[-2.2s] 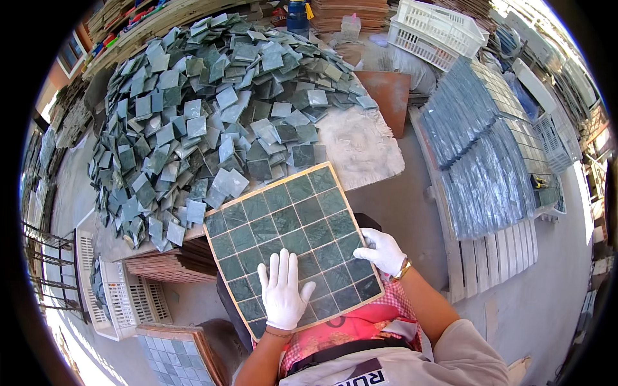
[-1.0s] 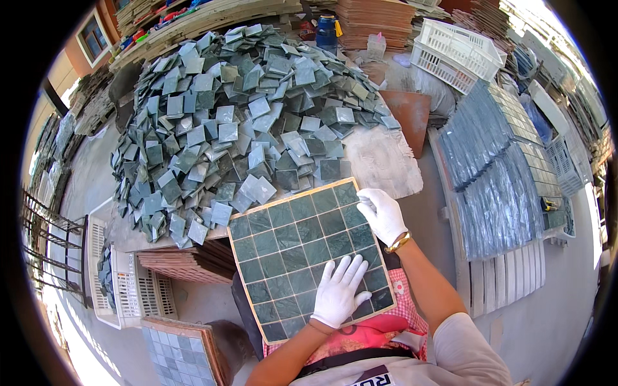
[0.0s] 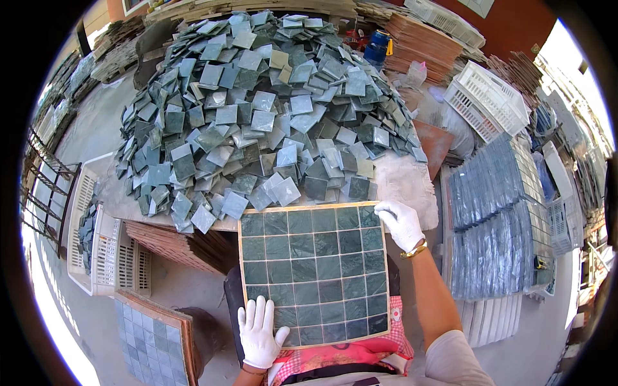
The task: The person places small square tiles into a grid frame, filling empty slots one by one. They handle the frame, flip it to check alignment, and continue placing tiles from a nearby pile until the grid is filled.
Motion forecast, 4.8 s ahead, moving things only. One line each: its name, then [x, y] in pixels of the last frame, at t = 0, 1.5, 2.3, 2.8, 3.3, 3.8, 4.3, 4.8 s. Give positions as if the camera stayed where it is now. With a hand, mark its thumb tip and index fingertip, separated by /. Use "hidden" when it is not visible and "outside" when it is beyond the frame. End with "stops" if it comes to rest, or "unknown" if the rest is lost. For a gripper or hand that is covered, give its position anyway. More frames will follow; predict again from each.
dark gray-green square tile: [301, 245] [305, 268] [312, 291] [324, 324] [288, 319] [354, 214] hidden hidden
very dark green square tile: hidden hidden [361, 186] [312, 256] [302, 272] stops
green square tile: [277, 247] [277, 247] [277, 247] [277, 247] [277, 247] [277, 247] [277, 247] [291, 266]
left hand: [288, 330]/[269, 303] [259, 291]/[248, 275] [307, 293]/[309, 283] [319, 324]/[324, 315] [289, 321]/[289, 312] [310, 306]/[297, 278] [279, 293]/[255, 267] [289, 291]/[272, 264]
right hand: [380, 212]/[377, 208] [309, 248]/[307, 245] [360, 200]/[362, 174] [321, 249]/[317, 237] [318, 278]/[315, 264] [357, 218]/[360, 197] [292, 265]/[287, 255] [302, 268]/[294, 260]

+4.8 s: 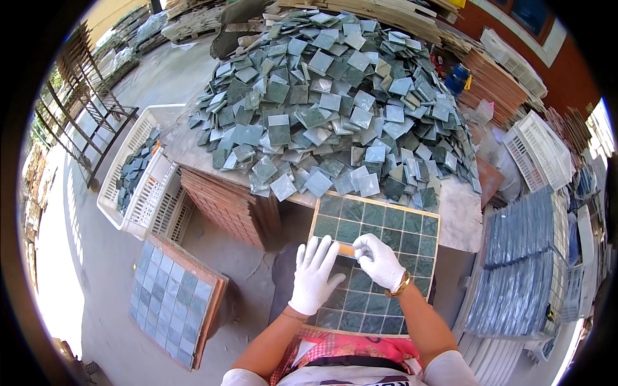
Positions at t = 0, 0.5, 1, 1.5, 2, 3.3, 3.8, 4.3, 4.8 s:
green square tile: [355, 251] [343, 264] hidden hidden hidden hidden hidden hidden hidden
green square tile: hidden hidden hidden [406, 188] [369, 210] [350, 246] [341, 253] stops
left hand: [341, 275]/[336, 245] [337, 261]/[340, 254] [124, 188]/[139, 176] [217, 288]/[226, 282] [258, 282]/[263, 272] [230, 292]/[241, 288] [280, 294]/[285, 284] [260, 282]/[265, 273] [251, 290]/[255, 281]
right hand: [360, 257]/[355, 247] [378, 264]/[374, 255] [376, 265]/[371, 257] [399, 193]/[405, 180] [379, 204]/[374, 203] [358, 242]/[353, 235] [351, 256]/[353, 238] [297, 333]/[285, 307] [407, 301]/[426, 277]

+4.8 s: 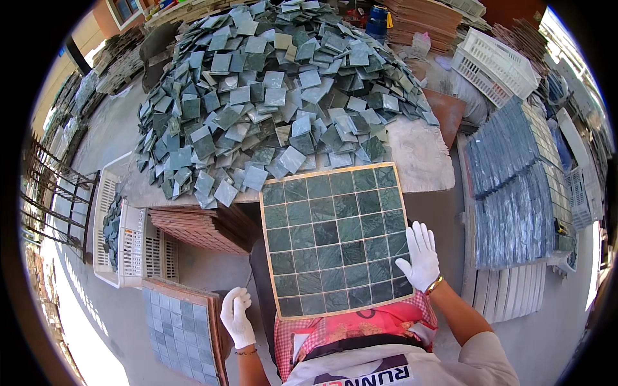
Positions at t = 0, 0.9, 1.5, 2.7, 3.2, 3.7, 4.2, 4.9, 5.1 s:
green square tile: hidden hidden hidden hidden [372, 149] [381, 274] [380, 293] stops
left hand: [237, 297]/[239, 288] [251, 296]/[254, 287] [267, 297]/[271, 288] [119, 256]/[111, 244] [213, 289]/[221, 281] [219, 294]/[226, 287] [225, 284]/[231, 276] [226, 287]/[230, 279] [215, 294]/[218, 286]
right hand: [395, 262]/[406, 231] [360, 323]/[346, 314] [379, 293]/[378, 283] [385, 268]/[382, 265] [369, 160]/[384, 147] [389, 285]/[382, 261] [383, 305]/[379, 286] [291, 345]/[272, 334] [304, 340]/[286, 321]

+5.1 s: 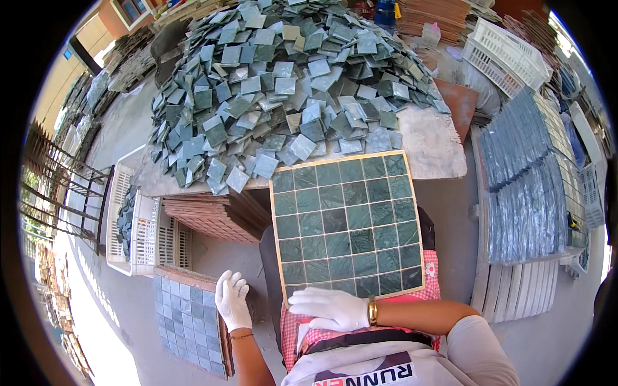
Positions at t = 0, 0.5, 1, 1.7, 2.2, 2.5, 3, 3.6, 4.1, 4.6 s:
orange backing board: hidden hidden hidden hidden [200, 220] [201, 219] [201, 235] [136, 278] [316, 256] [355, 245]
left hand: [225, 279]/[229, 271] [228, 279]/[231, 271] [237, 274]/[239, 266] [310, 201]/[295, 174] [247, 234]/[233, 226] [244, 228]/[231, 214] [217, 235]/[217, 239] [140, 323]/[134, 320] [226, 295]/[219, 279] [284, 270]/[282, 272]
right hand: [311, 327]/[294, 307] [287, 315]/[270, 289] [297, 223]/[295, 189] [397, 197]/[409, 168] [404, 197]/[414, 167] [408, 197]/[416, 168] [403, 196]/[413, 167] [268, 263]/[237, 267] [397, 272]/[377, 259] [421, 238]/[407, 231]

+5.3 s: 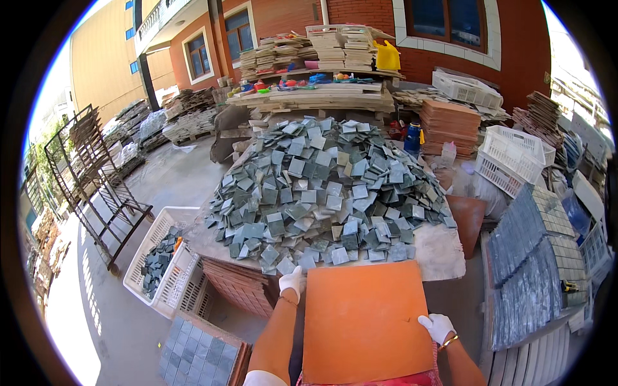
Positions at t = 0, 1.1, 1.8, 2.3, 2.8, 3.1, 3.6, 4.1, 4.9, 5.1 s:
yellow plastic grid frame: hidden [368, 324] [369, 321] [375, 320] [368, 314] [369, 315] [367, 318] [367, 315] [374, 318] [380, 296]
orange backing board: [367, 321] [368, 320] [368, 318] [409, 385] [365, 377] [367, 318] stops
left hand: [300, 267]/[303, 273] [317, 329]/[322, 323] [320, 319]/[321, 310] [308, 317]/[320, 304] [309, 309]/[317, 296] [327, 275]/[326, 261] [327, 299]/[321, 280] [308, 337]/[304, 318] [273, 316]/[296, 304] [280, 277]/[312, 273]
right hand: [419, 317]/[428, 326] [416, 319]/[417, 322] [419, 316]/[415, 307] [434, 294]/[432, 282] [425, 301]/[418, 292] [406, 267]/[408, 261] [404, 296]/[409, 276] [425, 330]/[430, 308] [464, 303]/[445, 294] [473, 287]/[458, 267]

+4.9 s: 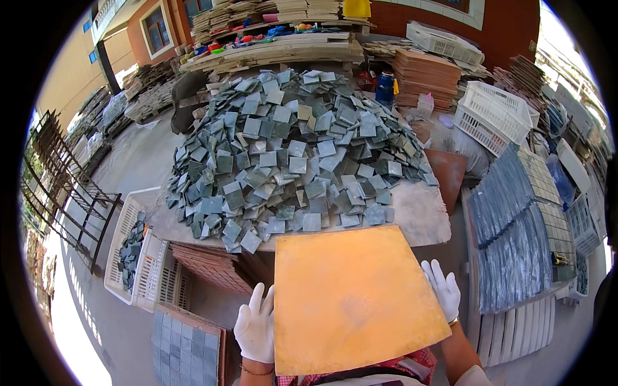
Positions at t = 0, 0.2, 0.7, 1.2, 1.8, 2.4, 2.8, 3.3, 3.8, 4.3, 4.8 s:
yellow plastic grid frame: [353, 297] [357, 276] [343, 179] [330, 138] [336, 149] stops
left hand: [241, 305]/[265, 286] [239, 262]/[276, 252] [280, 211]/[279, 208] [292, 184]/[283, 189] [317, 272]/[305, 243] [327, 334]/[310, 305] [310, 304]/[289, 279] [304, 286]/[291, 271] [296, 299]/[294, 293] [300, 298]/[284, 298] [292, 322]/[287, 322]
right hand: [452, 272]/[431, 261] [464, 258]/[446, 234] [399, 205]/[400, 200] [391, 165]/[390, 156] [366, 253]/[370, 220] [352, 325]/[354, 293] [381, 281]/[399, 253] [397, 269]/[413, 248] [403, 283]/[397, 275] stops

